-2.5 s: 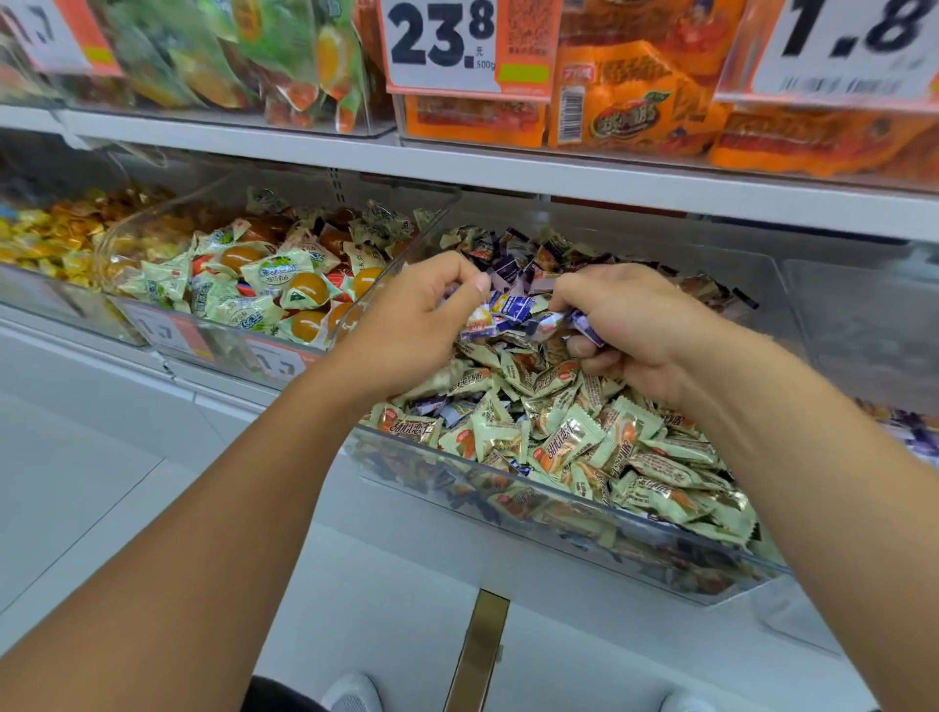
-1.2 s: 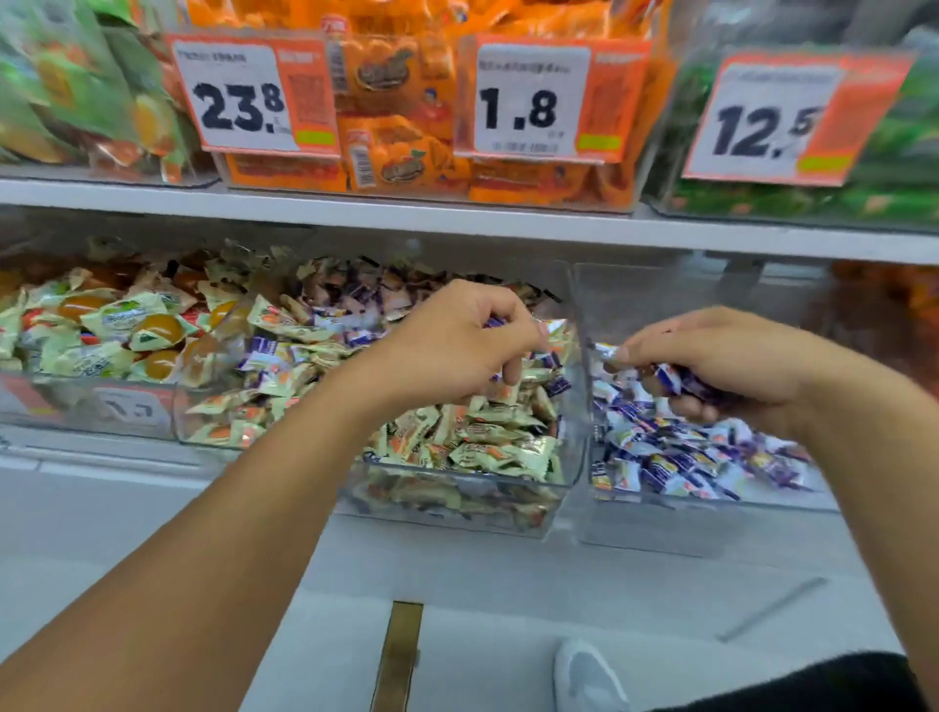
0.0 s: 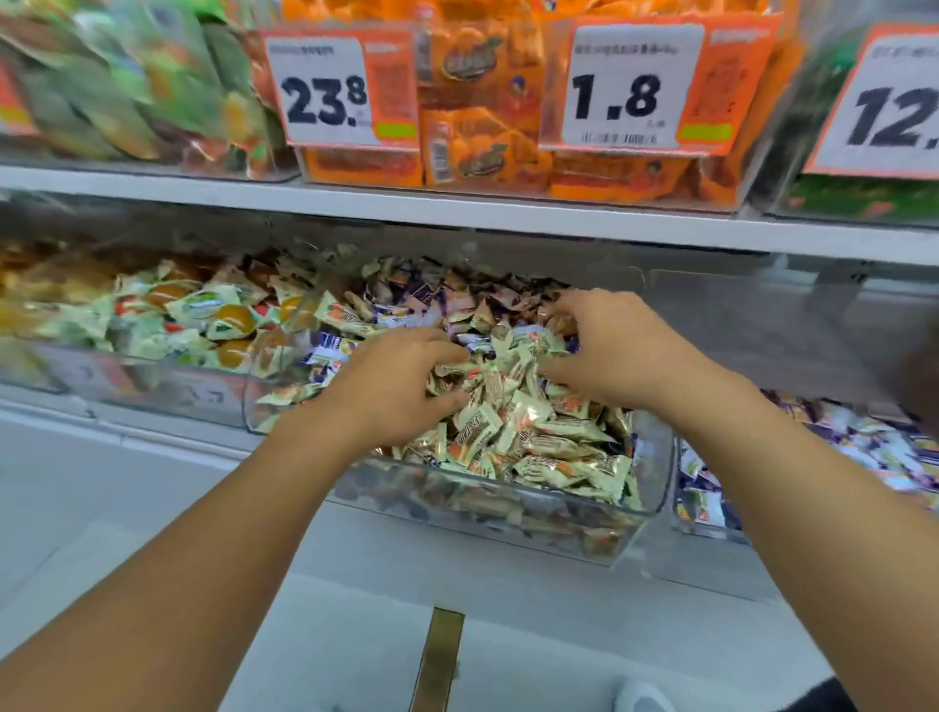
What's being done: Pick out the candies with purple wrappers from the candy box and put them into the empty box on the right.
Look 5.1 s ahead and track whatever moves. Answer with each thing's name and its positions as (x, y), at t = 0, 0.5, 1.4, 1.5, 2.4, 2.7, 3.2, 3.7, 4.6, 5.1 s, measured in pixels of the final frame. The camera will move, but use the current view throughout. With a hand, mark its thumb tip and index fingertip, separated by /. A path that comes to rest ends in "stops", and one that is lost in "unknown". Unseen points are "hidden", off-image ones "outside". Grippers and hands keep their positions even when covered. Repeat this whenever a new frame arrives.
bunch of purple-wrapped candies: hidden hidden hidden (580, 331) (556, 329) (566, 315) (531, 317) (594, 315) (579, 327) (600, 326)
bunch of purple-wrapped candies: hidden hidden hidden hidden hidden (479, 360) (469, 316) (494, 318) (538, 319) (563, 317)
left hand: (472, 392)/(465, 346) (464, 332)/(478, 304) (498, 360)/(468, 382) (529, 362)/(507, 342) (501, 398)/(499, 363) (489, 364)/(482, 358) (482, 315)/(482, 316) (553, 395)/(571, 366) (526, 319)/(532, 334) (547, 308)/(553, 328)
right hand: (551, 365)/(559, 327) (483, 369)/(454, 339) (557, 314)/(562, 332) (579, 306)/(580, 322) (546, 316)/(550, 331) (528, 289)/(534, 323) (530, 329)/(548, 347) (592, 323)/(640, 335) (578, 330)/(631, 345) (596, 334)/(614, 379)

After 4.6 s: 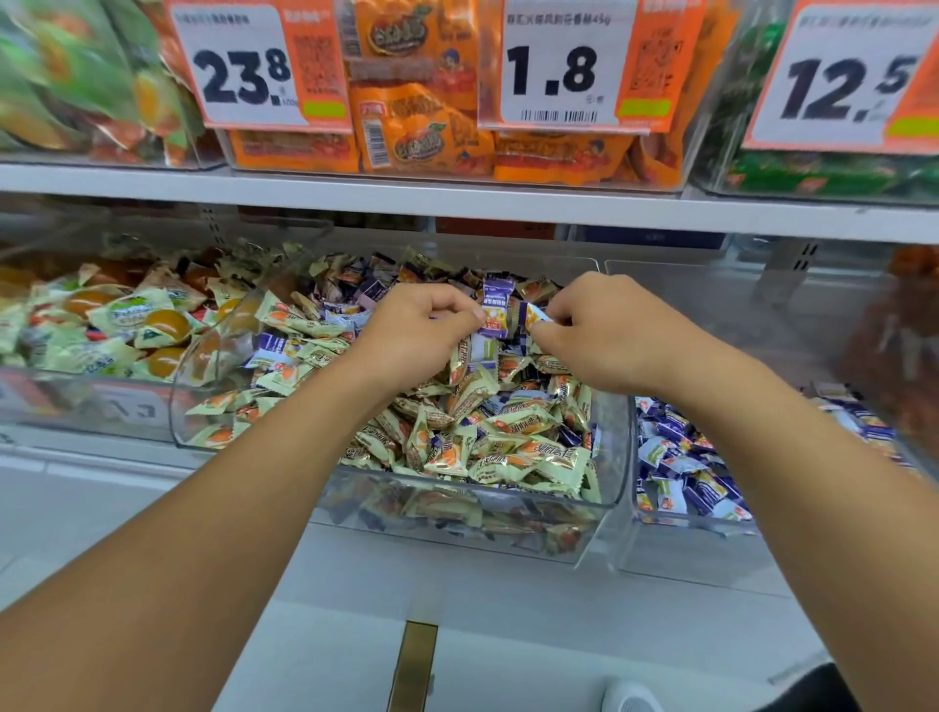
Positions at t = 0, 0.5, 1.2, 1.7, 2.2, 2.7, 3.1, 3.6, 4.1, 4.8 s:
bunch of purple-wrapped candies: (534, 316) (554, 313) (820, 399) hidden hidden hidden hidden hidden hidden hidden
bunch of purple-wrapped candies: (493, 311) (517, 306) (734, 378) hidden hidden hidden hidden hidden hidden hidden
left hand: (481, 311)/(488, 326) (500, 297)/(508, 318) (726, 357)/(700, 365) (727, 373)/(714, 361) (649, 343)/(648, 343) (495, 418)/(490, 382) (451, 350)/(438, 304) (515, 448)/(509, 413) (490, 424)/(484, 395) (512, 395)/(441, 386)
right hand: (533, 320)/(586, 331) (551, 321)/(571, 368) (788, 345)/(764, 363) (707, 445)/(670, 390) (760, 378)/(746, 370) (513, 435)/(519, 411) (519, 309)/(513, 269) (538, 438)/(538, 418) (543, 317)/(522, 310) (546, 312)/(537, 299)

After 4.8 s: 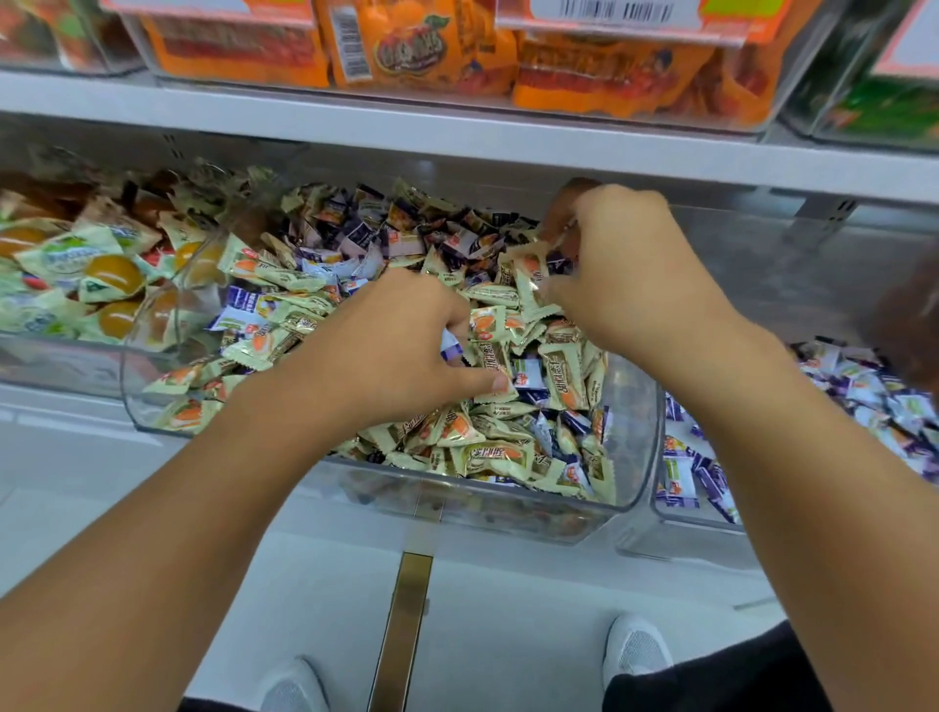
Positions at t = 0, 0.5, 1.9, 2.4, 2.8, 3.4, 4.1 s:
bunch of purple-wrapped candies: (450, 345) (457, 373) (457, 383) (455, 367) (455, 380) (461, 352) (495, 417)
bunch of purple-wrapped candies: hidden hidden (518, 404) (547, 309) (543, 383) (551, 352) (567, 335)
left hand: (522, 378)/(440, 365) (478, 413)/(453, 391) (509, 436)/(475, 393) (518, 413)/(479, 374) (470, 414)/(482, 394) (518, 400)/(508, 368) (547, 488)/(569, 465)
right hand: (564, 274)/(554, 258) (520, 356)/(532, 395) (527, 441)/(518, 403) (523, 347)/(537, 329) (549, 413)/(573, 386) (533, 390)/(564, 387) (527, 371)/(566, 362)

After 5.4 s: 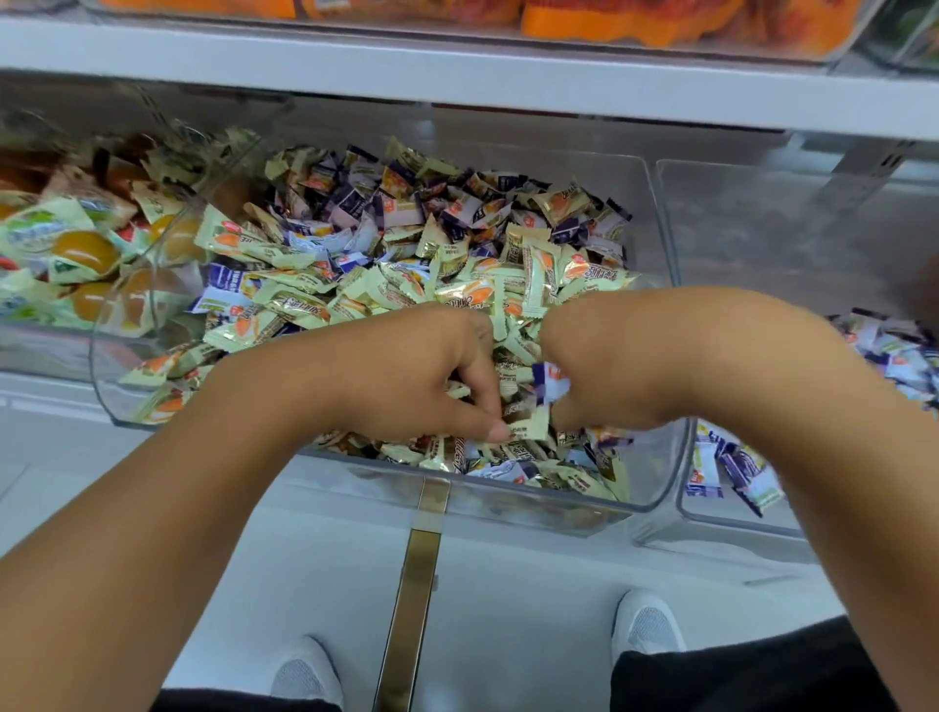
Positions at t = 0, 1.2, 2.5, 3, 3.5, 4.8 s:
bunch of purple-wrapped candies: (550, 382) (922, 350) hidden hidden hidden hidden
handful of green-wrapped candies: hidden hidden (516, 428) (510, 393) (504, 358) hidden
left hand: (521, 445)/(514, 442) (833, 310)/(840, 327) (476, 438)/(510, 419) (453, 455)/(492, 406) (426, 461)/(467, 366) (503, 402)/(472, 358)
right hand: (551, 410)/(592, 391) (859, 287)/(817, 310) (502, 364)/(535, 391) unknown

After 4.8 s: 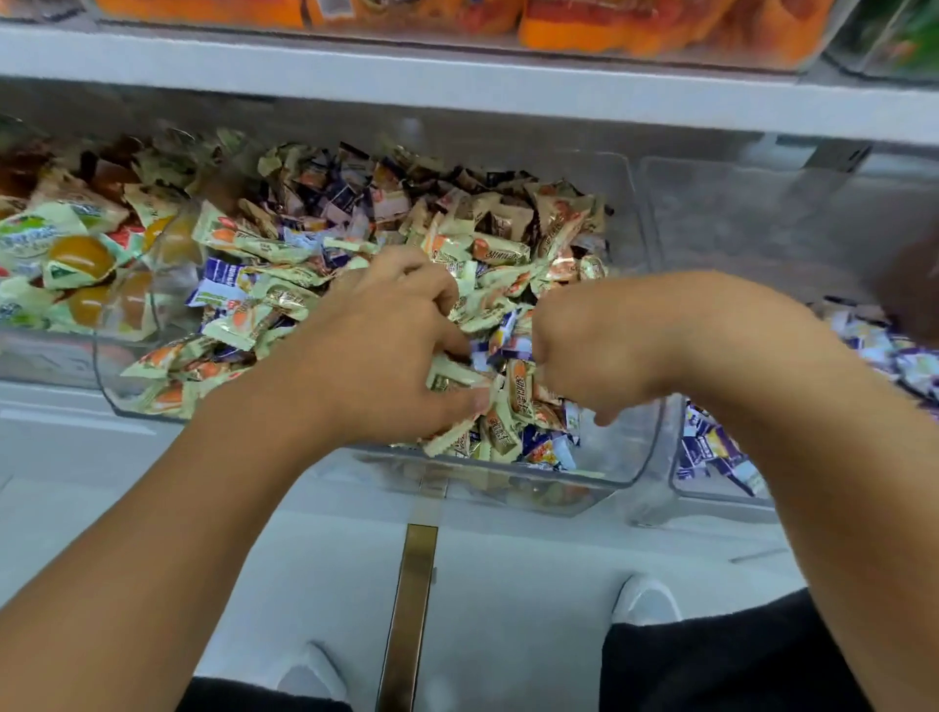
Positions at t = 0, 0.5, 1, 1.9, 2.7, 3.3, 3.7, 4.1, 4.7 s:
bunch of purple-wrapped candies: hidden hidden hidden (516, 291) (493, 312) (495, 321) (570, 258) (533, 304) (552, 280)
bunch of purple-wrapped candies: hidden hidden hidden hidden hidden (431, 262) (450, 334) (448, 336) (450, 315)
left hand: (505, 393)/(471, 352) (476, 383)/(454, 376) (455, 426)/(469, 368) (469, 349)/(457, 343) (454, 378)/(468, 326) (432, 262)/(452, 254) (496, 369)/(461, 340) (475, 376)/(458, 349) (489, 345)/(471, 337)

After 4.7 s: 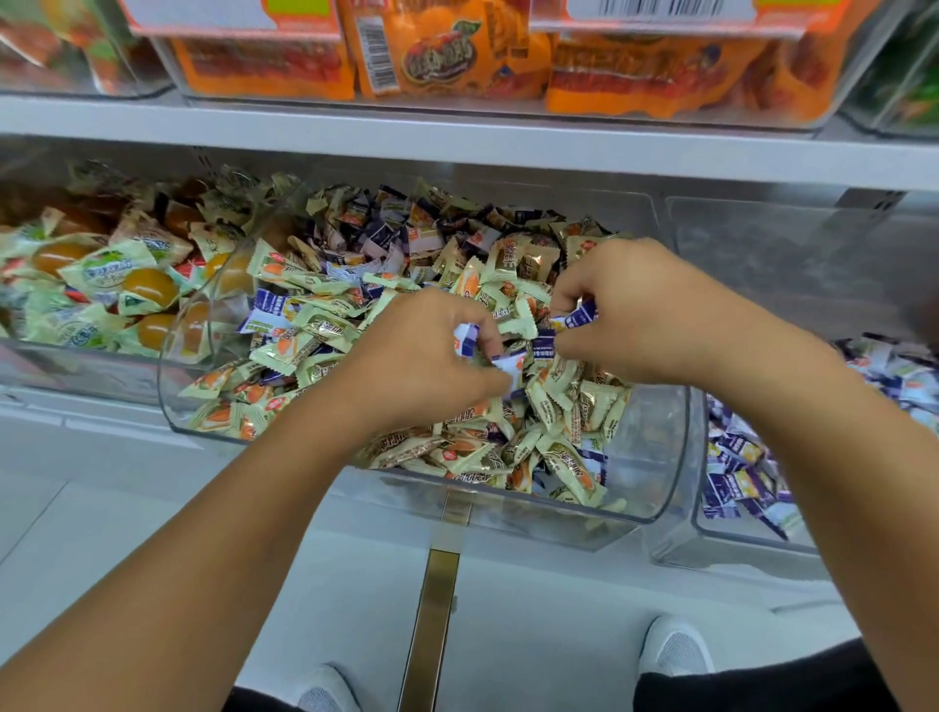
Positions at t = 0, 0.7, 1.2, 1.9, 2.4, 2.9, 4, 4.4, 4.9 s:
bunch of purple-wrapped candies: (575, 314) (621, 271) (932, 369) hidden hidden hidden hidden hidden hidden
bunch of purple-wrapped candies: (475, 346) (507, 297) (814, 338) hidden hidden hidden hidden hidden hidden
left hand: (512, 376)/(495, 368) (519, 291)/(513, 309) (837, 349)/(812, 329) (568, 326)/(566, 305) (378, 437)/(380, 374) (389, 403)/(375, 363) (472, 392)/(489, 345) (479, 410)/(449, 388) (447, 424)/(462, 361)
right hand: (565, 334)/(580, 324) (582, 286)/(605, 296) (865, 314)/(848, 348) (704, 303)/(680, 308) (505, 432)/(534, 434) (423, 431)/(403, 422) (527, 419)/(545, 376) (521, 396)/(530, 372) (511, 385)/(509, 371)

